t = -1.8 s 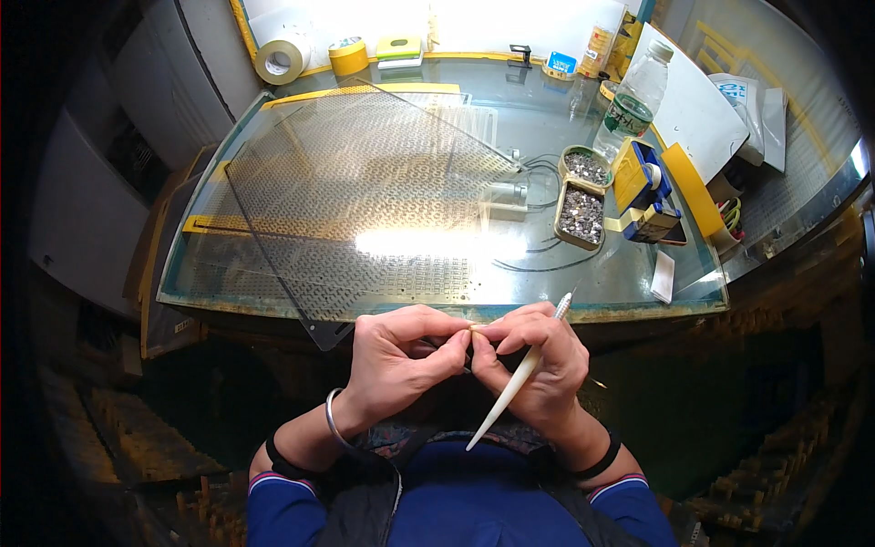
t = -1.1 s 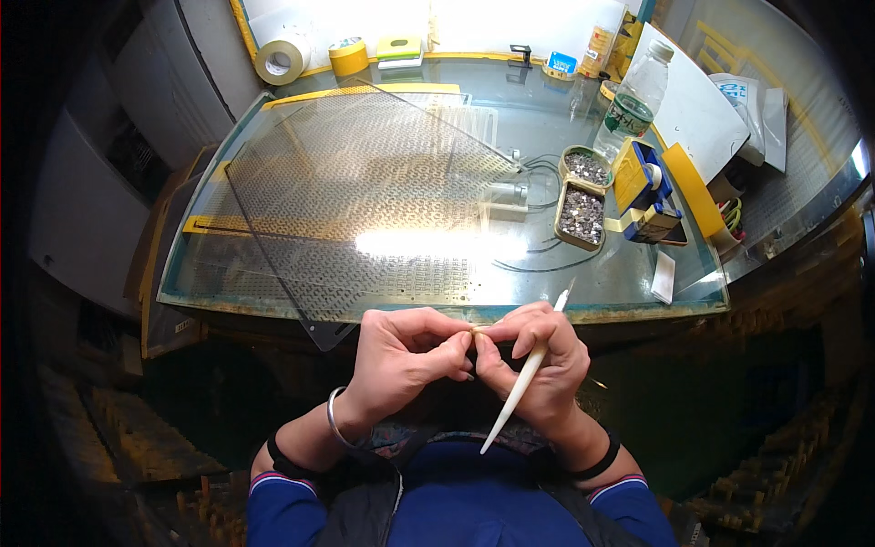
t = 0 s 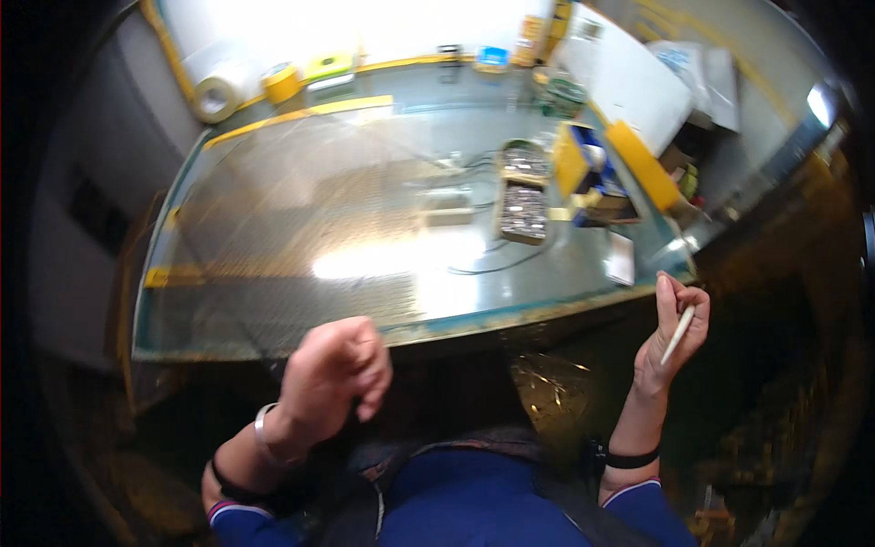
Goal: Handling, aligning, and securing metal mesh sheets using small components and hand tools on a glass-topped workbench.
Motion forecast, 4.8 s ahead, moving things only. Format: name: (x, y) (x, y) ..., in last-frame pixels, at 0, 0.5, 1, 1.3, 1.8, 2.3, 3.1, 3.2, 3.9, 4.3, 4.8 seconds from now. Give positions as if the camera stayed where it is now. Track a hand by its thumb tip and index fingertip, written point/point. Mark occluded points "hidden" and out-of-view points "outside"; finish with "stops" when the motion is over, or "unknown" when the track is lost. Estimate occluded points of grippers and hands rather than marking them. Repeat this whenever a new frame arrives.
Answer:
white-handled craft knife: (678, 335) (677, 331) (651, 325) (538, 288) (542, 294) (468, 340) (456, 354) (456, 355) (463, 361) (466, 364) (477, 341)
translucent patterned mesh sheets: (308, 230) (308, 230) (308, 230) (308, 230) (308, 230) (307, 241) (301, 247) (303, 246) (300, 249) (300, 249) (297, 231)
left hand: (361, 334)/(354, 362) (435, 274)/(431, 303) (493, 230)/(489, 224) (512, 197)/(515, 186) (386, 262)/(384, 208) (323, 400)/(275, 311) (339, 348)/(333, 314) (357, 361)/(352, 320) (342, 339)/(352, 317) (394, 379)/(392, 355) (375, 347)/(372, 312)
right hand: (662, 283)/(675, 293) (675, 305)/(682, 314) (642, 281)/(653, 290) (518, 258)/(532, 258) (517, 264)/(531, 262) (442, 348)/(433, 304) (423, 344)/(429, 328) (424, 344)/(430, 327) (436, 345)/(436, 348) (436, 352)/(437, 348) (444, 312)/(454, 310)

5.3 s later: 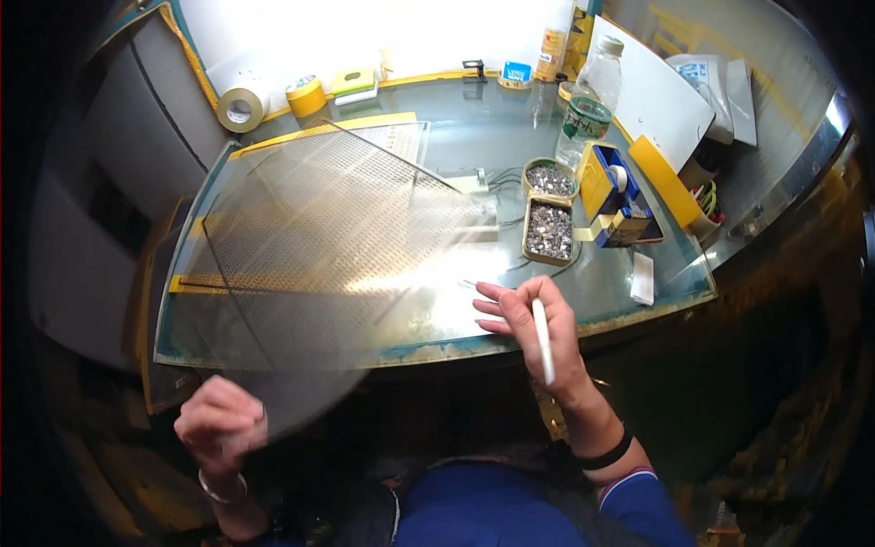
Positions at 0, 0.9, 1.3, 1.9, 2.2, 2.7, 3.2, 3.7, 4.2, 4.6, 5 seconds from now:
white-handled craft knife: (541, 335) (536, 327) (546, 335) (561, 374) (563, 372) (542, 371) (538, 377) (512, 385) (500, 394) (501, 389) (522, 343)
translucent patterned mesh sheets: (312, 260) (342, 286) (360, 250) (356, 246) (365, 242) (360, 240) stops
left hand: (263, 423)/(249, 420) (281, 487)/(278, 472) (214, 357)/(218, 342) (433, 373)/(439, 357) (418, 367)/(421, 351) (438, 379)/(424, 338) (439, 364)/(433, 340) (441, 372)/(439, 340) (445, 372)/(443, 343) (447, 370)/(441, 344) (441, 346)/(438, 332)
right hand: (493, 304)/(503, 302) (490, 306)/(511, 297) (492, 318)/(511, 294) (515, 335)/(522, 338) (524, 333)/(532, 329) (505, 343)/(511, 334) (487, 366)/(483, 335) (479, 363)/(473, 352) (470, 366)/(466, 357) (472, 350)/(470, 345) (480, 313)/(475, 295)

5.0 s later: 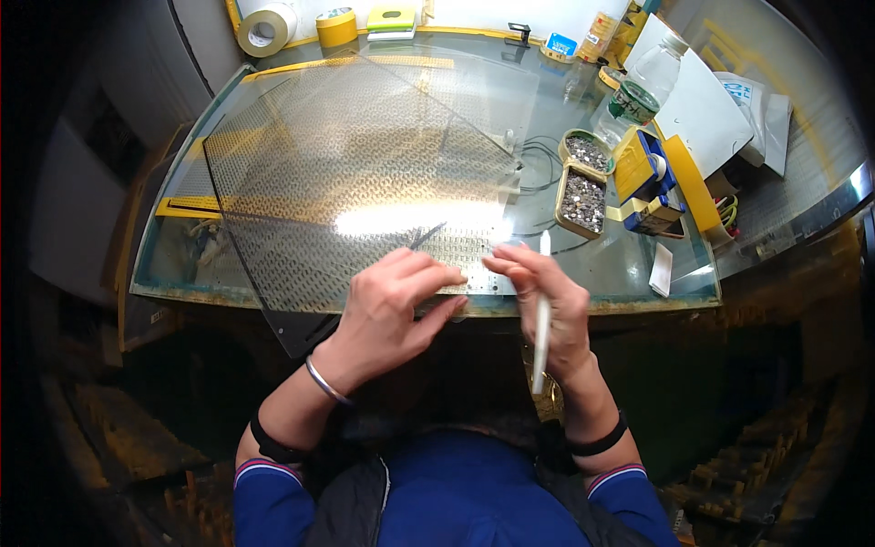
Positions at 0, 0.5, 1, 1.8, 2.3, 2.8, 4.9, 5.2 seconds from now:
white-handled craft knife: (543, 312) (512, 309) (565, 317) (575, 331) (563, 342) (557, 345) (563, 338) (600, 330)
left hand: (453, 302)/(454, 286) (464, 284)/(466, 271) (464, 270)/(464, 249) (477, 302)/(479, 282) (489, 308)/(496, 293) (484, 310)/(491, 297) (476, 303)/(487, 306) (466, 293)/(477, 303)
right hand: (505, 273)/(501, 253) (463, 304)/(485, 264) (491, 297)/(518, 253) (506, 303)/(540, 276) (500, 308)/(537, 289) (494, 313)/(531, 298) (498, 317)/(532, 304) (552, 294)/(582, 286)

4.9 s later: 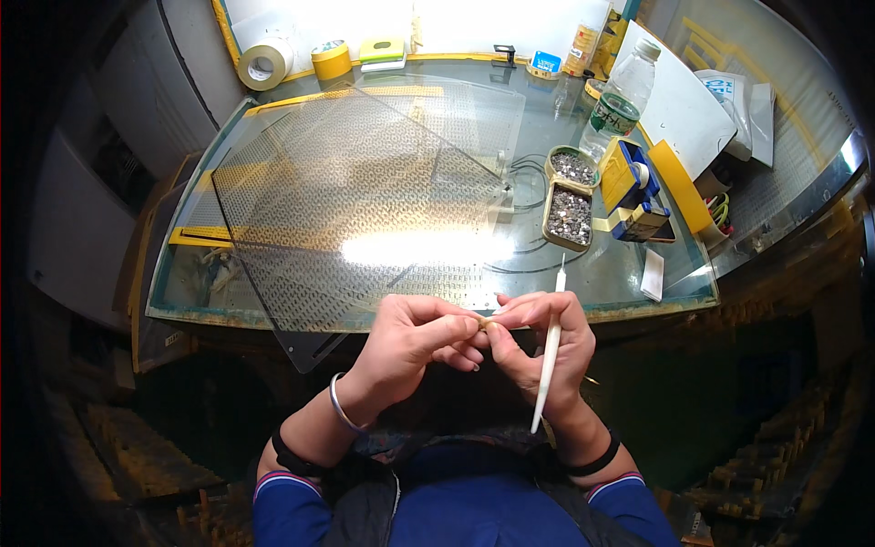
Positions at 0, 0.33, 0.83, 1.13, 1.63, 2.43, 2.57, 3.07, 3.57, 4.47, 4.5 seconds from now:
white-handled craft knife: (551, 346) (589, 337) (653, 340) (674, 355) (694, 357) (634, 360) (572, 366) (546, 361) (533, 371) (526, 327) (526, 327)
left hand: (468, 317)/(480, 320) (459, 309)/(471, 318) (547, 204)/(522, 227) (565, 204)/(564, 197) (532, 221)/(526, 211) (468, 357)/(474, 310) (466, 354)/(471, 312) (463, 346)/(472, 318) (462, 344)/(473, 325) (476, 309)/(477, 300) (475, 309)/(476, 300)
right hand: (489, 330)/(519, 315) (540, 305)/(569, 296) (623, 299)/(646, 302) (652, 314)/(669, 319) (687, 320)/(696, 329) (633, 344)/(614, 308) (535, 345)/(532, 325) (510, 341)/(508, 331) (503, 345)/(502, 338) (485, 319)/(498, 277) (486, 319)/(497, 277)

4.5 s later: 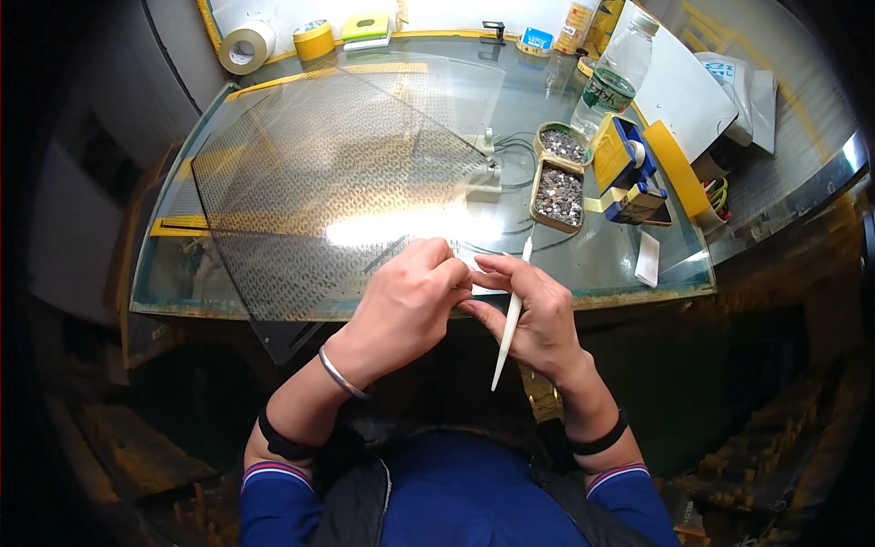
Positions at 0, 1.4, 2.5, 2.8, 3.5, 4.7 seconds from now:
white-handled craft knife: (513, 313) (521, 313) (524, 316) (526, 312) (521, 300) (696, 344)
translucent patterned mesh sheets: (362, 175) (356, 180) (355, 182) (353, 183) (360, 175) (358, 154)
left hand: (459, 294)/(460, 284) (456, 307)/(457, 287) (464, 328)/(461, 301) (464, 327)/(460, 305) (470, 293)/(464, 280) (363, 308)/(352, 292)
right hand: (470, 304)/(482, 260) (474, 299)/(484, 271) (481, 287)/(510, 305) (484, 285)/(508, 295) (487, 279)/(508, 279) (699, 315)/(704, 327)

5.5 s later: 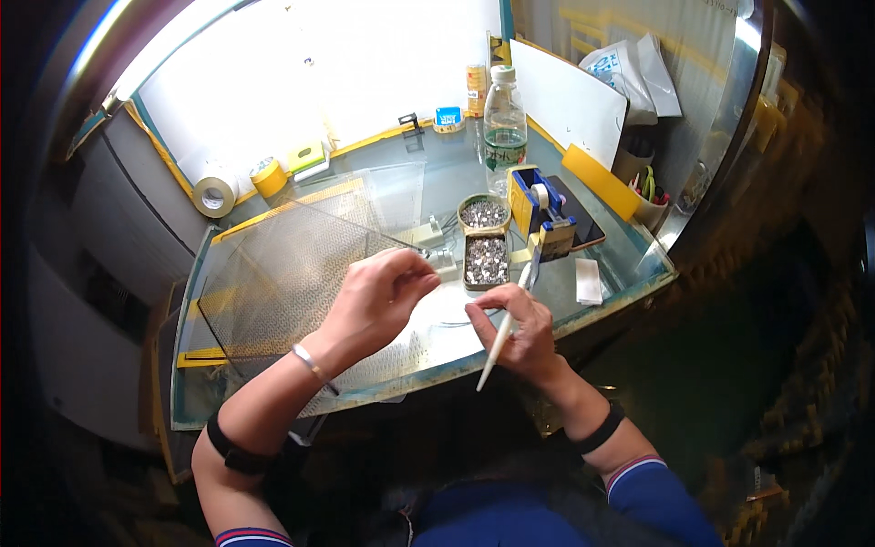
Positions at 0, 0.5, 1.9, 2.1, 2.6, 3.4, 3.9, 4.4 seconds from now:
white-handled craft knife: (506, 325) (521, 317) (433, 394) (402, 441) (432, 405) (487, 332) (483, 334) (480, 336)
translucent patterned mesh sheets: (314, 287) (314, 287) (287, 324) (292, 332) (264, 341) (290, 301) (297, 300) (298, 280)
dark-edged mesh sheet: (284, 290) (284, 290) (284, 290) (284, 290) (284, 290) (284, 290) (282, 321) (279, 292)
left hand: (433, 284)/(424, 276) (483, 248)/(474, 245) (358, 490)/(390, 469) (280, 436)/(354, 430) (238, 432)/(225, 409) (185, 342)/(185, 337) (279, 434)/(274, 394) (322, 352)/(325, 335)
right hand: (474, 308)/(487, 302) (488, 296)/(500, 294) (420, 376)/(400, 378) (391, 437)/(360, 434) (399, 416)/(385, 388) (456, 326)/(455, 306) stops

